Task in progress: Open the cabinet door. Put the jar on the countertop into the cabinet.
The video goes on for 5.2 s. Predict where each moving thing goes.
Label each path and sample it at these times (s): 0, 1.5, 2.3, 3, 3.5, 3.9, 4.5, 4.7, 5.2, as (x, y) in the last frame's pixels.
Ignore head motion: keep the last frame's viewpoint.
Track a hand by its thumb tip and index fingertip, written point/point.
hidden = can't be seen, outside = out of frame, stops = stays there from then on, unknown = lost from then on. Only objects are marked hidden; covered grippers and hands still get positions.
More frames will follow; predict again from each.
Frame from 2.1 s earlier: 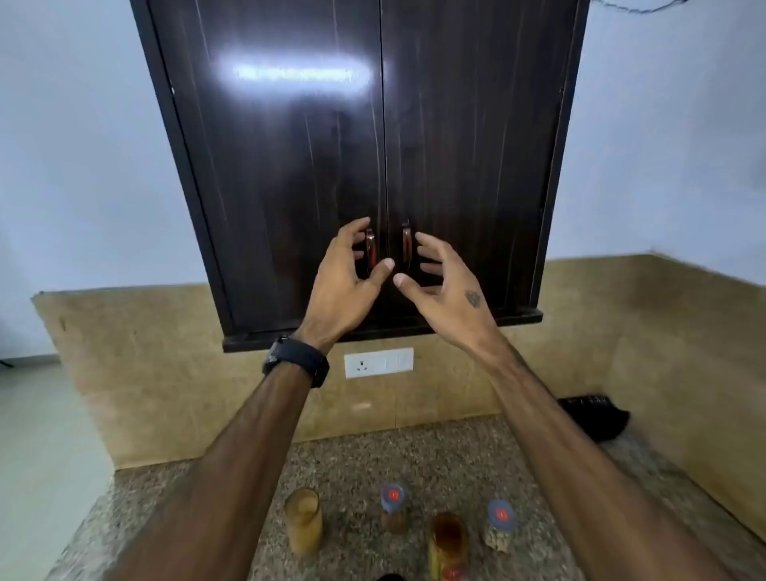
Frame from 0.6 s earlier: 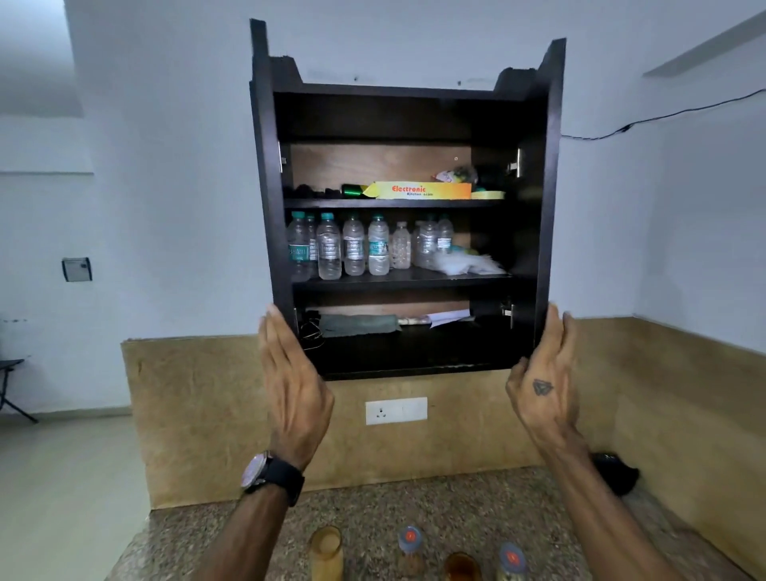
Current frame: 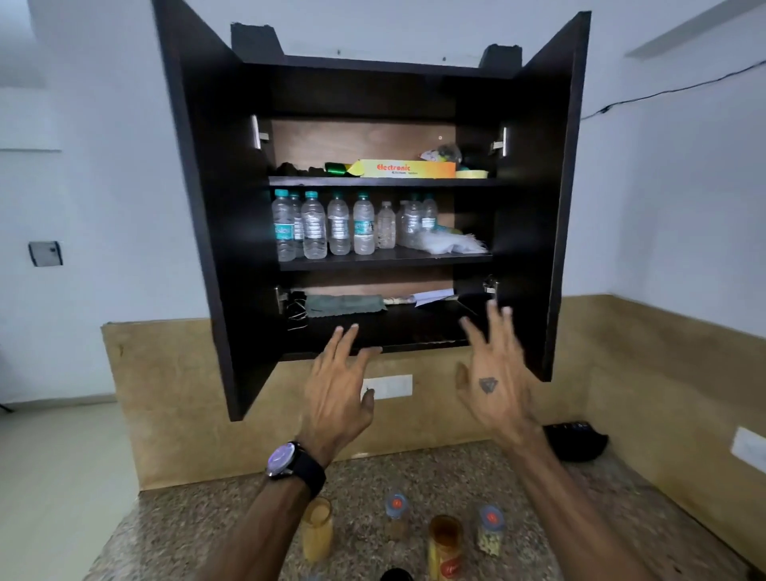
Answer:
yellow jar with red label: (445, 547) (439, 545) (412, 328) (374, 306) stops
clear gold-lidded jar of yellow grains: (316, 529) (316, 529) (316, 529) (316, 529) (316, 529) (316, 529) (328, 545) (360, 509) (410, 317)
left hand: (371, 392)/(378, 344) (422, 553)/(419, 530) (377, 363)/(357, 335) (376, 362)/(354, 327) (365, 371)/(356, 331) (329, 548)/(316, 514) outside/(317, 559) (348, 539)/(328, 498) (380, 363)/(362, 331)
right hand: (465, 365)/(474, 315) (430, 550)/(438, 511) (398, 330)/(424, 293) (356, 304)/(385, 275) (360, 339)/(384, 304) (342, 510)/(343, 480) (319, 537)/(319, 506) (351, 509)/(359, 465) (398, 307)/(420, 284)

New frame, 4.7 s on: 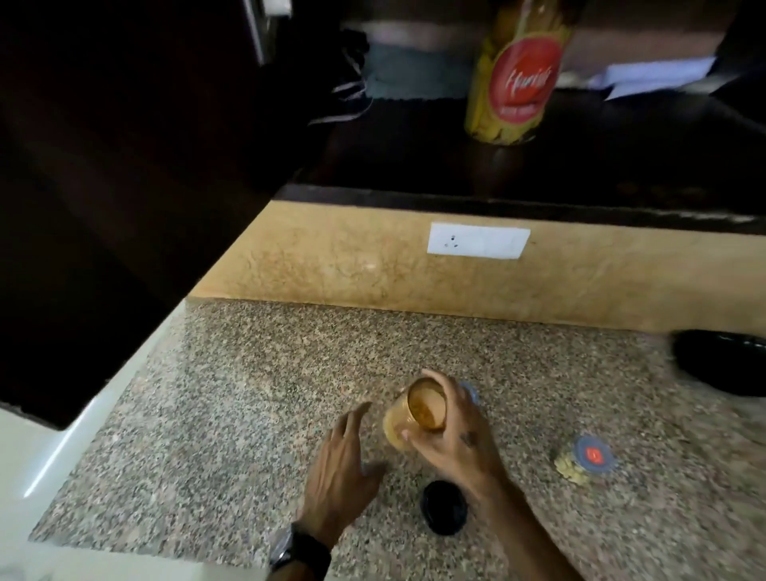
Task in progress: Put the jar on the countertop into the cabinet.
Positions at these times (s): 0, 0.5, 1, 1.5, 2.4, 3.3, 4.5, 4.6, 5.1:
clear gold-lidded jar of yellow grains: (415, 413) (682, 124) (610, 81) (600, 90) stops
blue-lidded jar of reddish peanuts: (350, 477) (350, 477) (350, 477) (350, 477) (358, 472) (389, 427) (357, 56) (359, 54) (377, 66)
small black-lidded jar: (444, 507) (444, 507) (444, 507) (444, 507) (440, 502) (489, 464) (439, 110) (440, 105) (443, 96)
left hand: (392, 463)/(371, 401) (525, 246)/(492, 147) (545, 260)/(501, 142) (486, 285)/(492, 179) (365, 486)/(362, 452) (430, 456)/(375, 385) (363, 114)/outside (365, 116)/outside (390, 115)/outside
right hand: (401, 434)/(423, 372) (759, 55)/outside (593, 66)/outside (593, 264)/(660, 189) (427, 512)/(432, 464) (470, 492)/(517, 439) (448, 131)/(478, 36) (450, 118)/(481, 26) (456, 103)/(485, 14)

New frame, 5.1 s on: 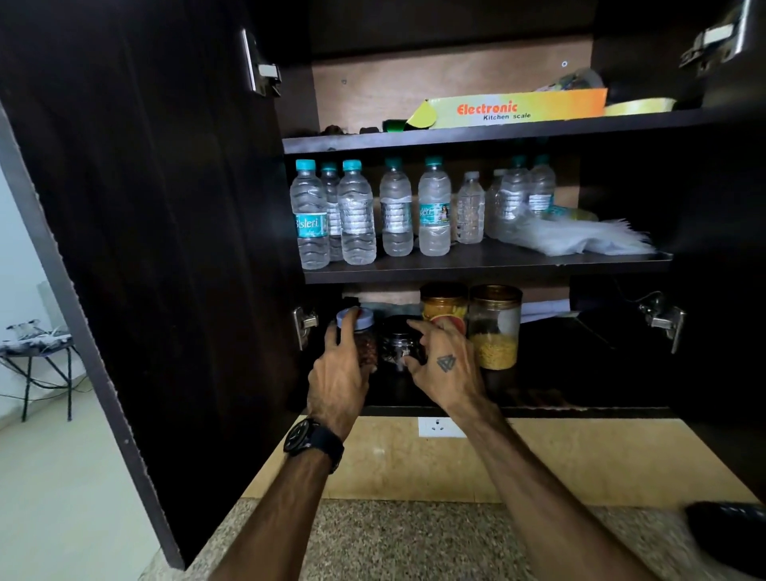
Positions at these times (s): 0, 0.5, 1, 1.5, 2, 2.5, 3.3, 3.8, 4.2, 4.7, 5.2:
blue-lidded jar of brown nuts: outside outside outside outside outside outside (522, 423) (552, 352) (569, 350) (567, 335) (570, 331)
blue-lidded jar of pale nuts: outside outside outside outside outside outside (616, 404) (605, 327) (621, 334) stops
left hand: (368, 364)/(354, 305) (441, 464)/(447, 423) outside outside outside outside (549, 460)/(512, 388) (572, 368)/(543, 307) (576, 358)/(569, 313) (561, 342)/(563, 298) (574, 359)/(562, 317)
right hand: (404, 354)/(413, 313) (458, 448)/(469, 396) outside outside outside outside (588, 423)/(652, 365) (585, 340)/(610, 315) (611, 384)/(628, 328) (598, 381)/(611, 335) (580, 386)/(600, 348)

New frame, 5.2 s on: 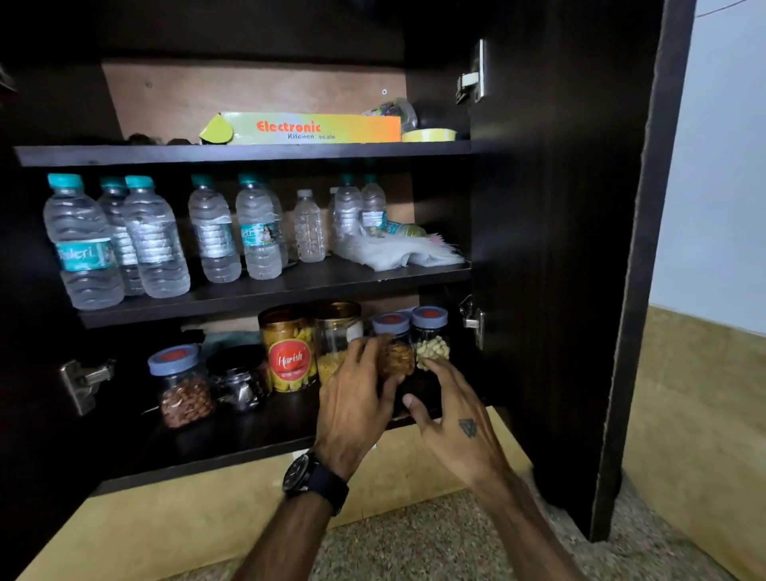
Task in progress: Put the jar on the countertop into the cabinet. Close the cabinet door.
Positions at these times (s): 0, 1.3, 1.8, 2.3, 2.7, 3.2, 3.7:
left dark wood cabinet door: (30, 383) (30, 383) (30, 383) (30, 383) (33, 183) (144, 223) (132, 213)
right dark wood cabinet door: (569, 252) (418, 184) (408, 191) (392, 204) stops
left hand: (399, 370)/(386, 330) (283, 479)/(293, 424) (251, 487)/(265, 426) outside (121, 574)/outside (325, 399)/(267, 303) (309, 395)/(278, 305)
right hand: (408, 395)/(425, 354) (321, 422)/(381, 356) (265, 426)/(309, 346) outside (58, 425)/(77, 342) (314, 346)/(316, 297) (329, 352)/(334, 300)

